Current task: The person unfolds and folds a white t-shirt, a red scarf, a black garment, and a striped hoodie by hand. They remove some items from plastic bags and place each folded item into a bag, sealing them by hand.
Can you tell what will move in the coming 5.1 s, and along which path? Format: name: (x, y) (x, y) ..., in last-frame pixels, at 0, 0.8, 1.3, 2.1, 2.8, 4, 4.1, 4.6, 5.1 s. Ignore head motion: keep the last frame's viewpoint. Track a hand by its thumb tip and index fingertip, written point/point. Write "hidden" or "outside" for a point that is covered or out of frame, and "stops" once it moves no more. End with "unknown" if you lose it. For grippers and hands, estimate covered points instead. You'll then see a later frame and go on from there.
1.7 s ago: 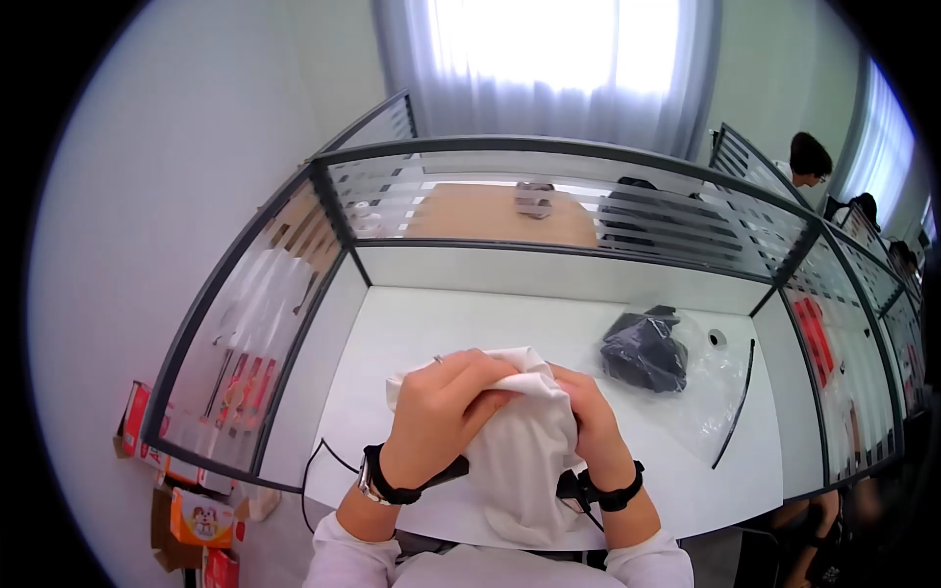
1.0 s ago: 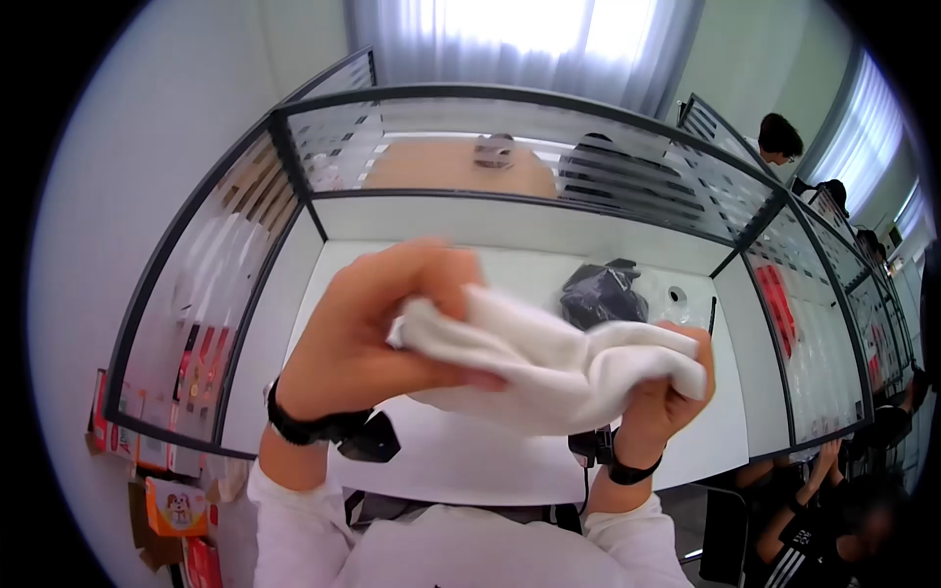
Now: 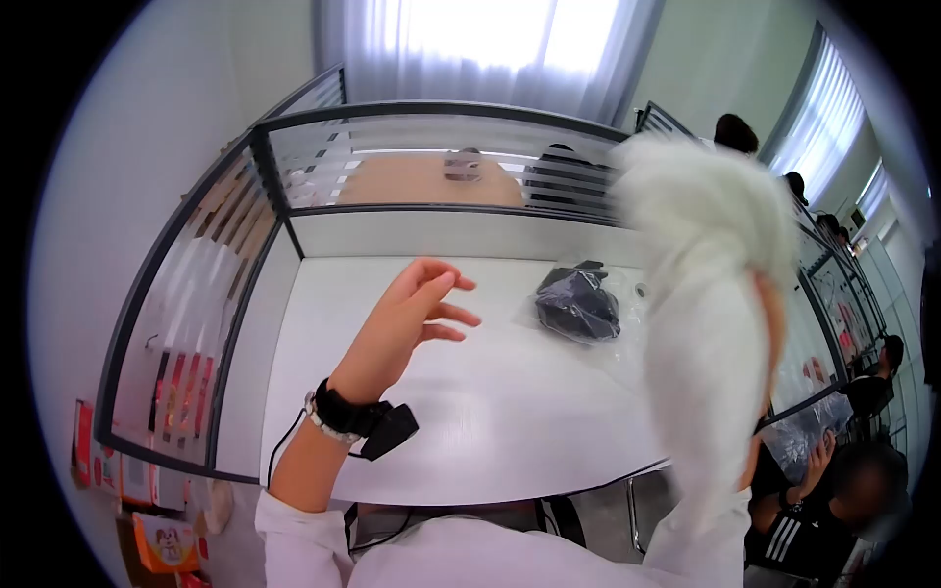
clear plastic zip bag: (610, 323) (622, 316) (485, 351) (491, 341) (477, 232) (788, 186) (793, 220) hidden hidden
black garment: (576, 304) (577, 298) (418, 330) (443, 352) (447, 262) (451, 308) stops
left hand: (448, 270)/(459, 275) (444, 348)/(453, 356) (482, 334)/(490, 323) (482, 234)/(484, 240) (430, 154)/(419, 164) (440, 373)/(439, 367) (425, 350)/(422, 332) (446, 337)/(429, 313) (443, 332)/(431, 324)
right hand: (719, 284)/(711, 277) (537, 316)/(562, 297) (577, 338)/(575, 337) (562, 447)/(565, 453) (604, 416)/(607, 418) (800, 244)/(795, 234) (782, 246)/(773, 236) (592, 367)/(588, 378) (539, 327)/(550, 339)

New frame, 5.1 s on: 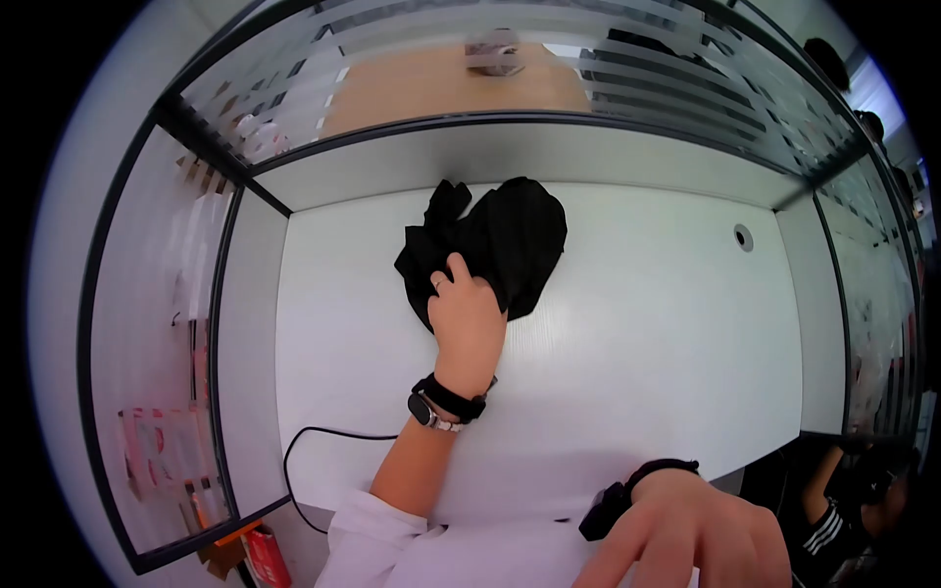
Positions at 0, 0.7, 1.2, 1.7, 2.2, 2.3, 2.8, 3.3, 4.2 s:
left hand: (489, 303)/(471, 297) (498, 285)/(466, 280) stops
right hand: outside (731, 424)/(719, 489) (744, 437)/(708, 499) (733, 422)/(712, 489) (721, 452)/(688, 524) (726, 456)/(687, 523) (642, 315)/(624, 387) (619, 307)/(610, 363) (513, 456)/(575, 407)

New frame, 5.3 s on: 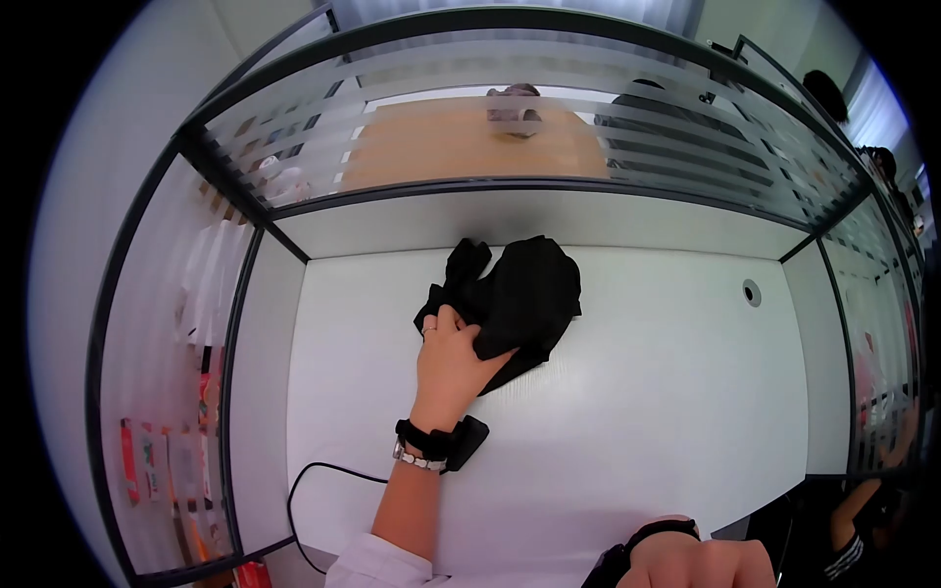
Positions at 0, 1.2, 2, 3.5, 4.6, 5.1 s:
right hand: outside (699, 381)/(688, 441) (611, 506)/(678, 440) outside/(511, 582) outside outside

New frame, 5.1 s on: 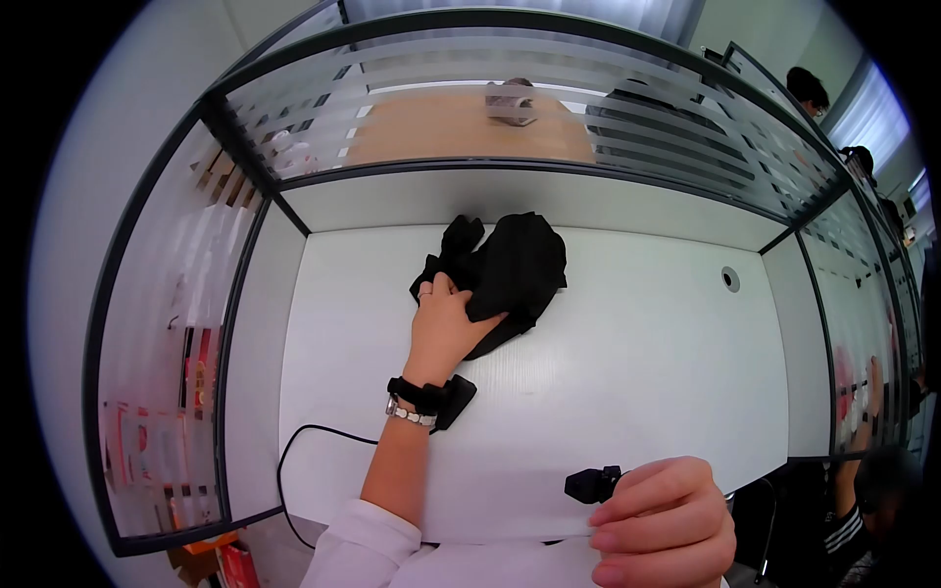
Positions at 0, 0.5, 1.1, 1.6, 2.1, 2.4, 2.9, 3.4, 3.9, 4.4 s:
right hand: outside outside (550, 538)/(538, 533) (570, 540)/(553, 545) outside (590, 545)/(610, 567) outside outside outside outside

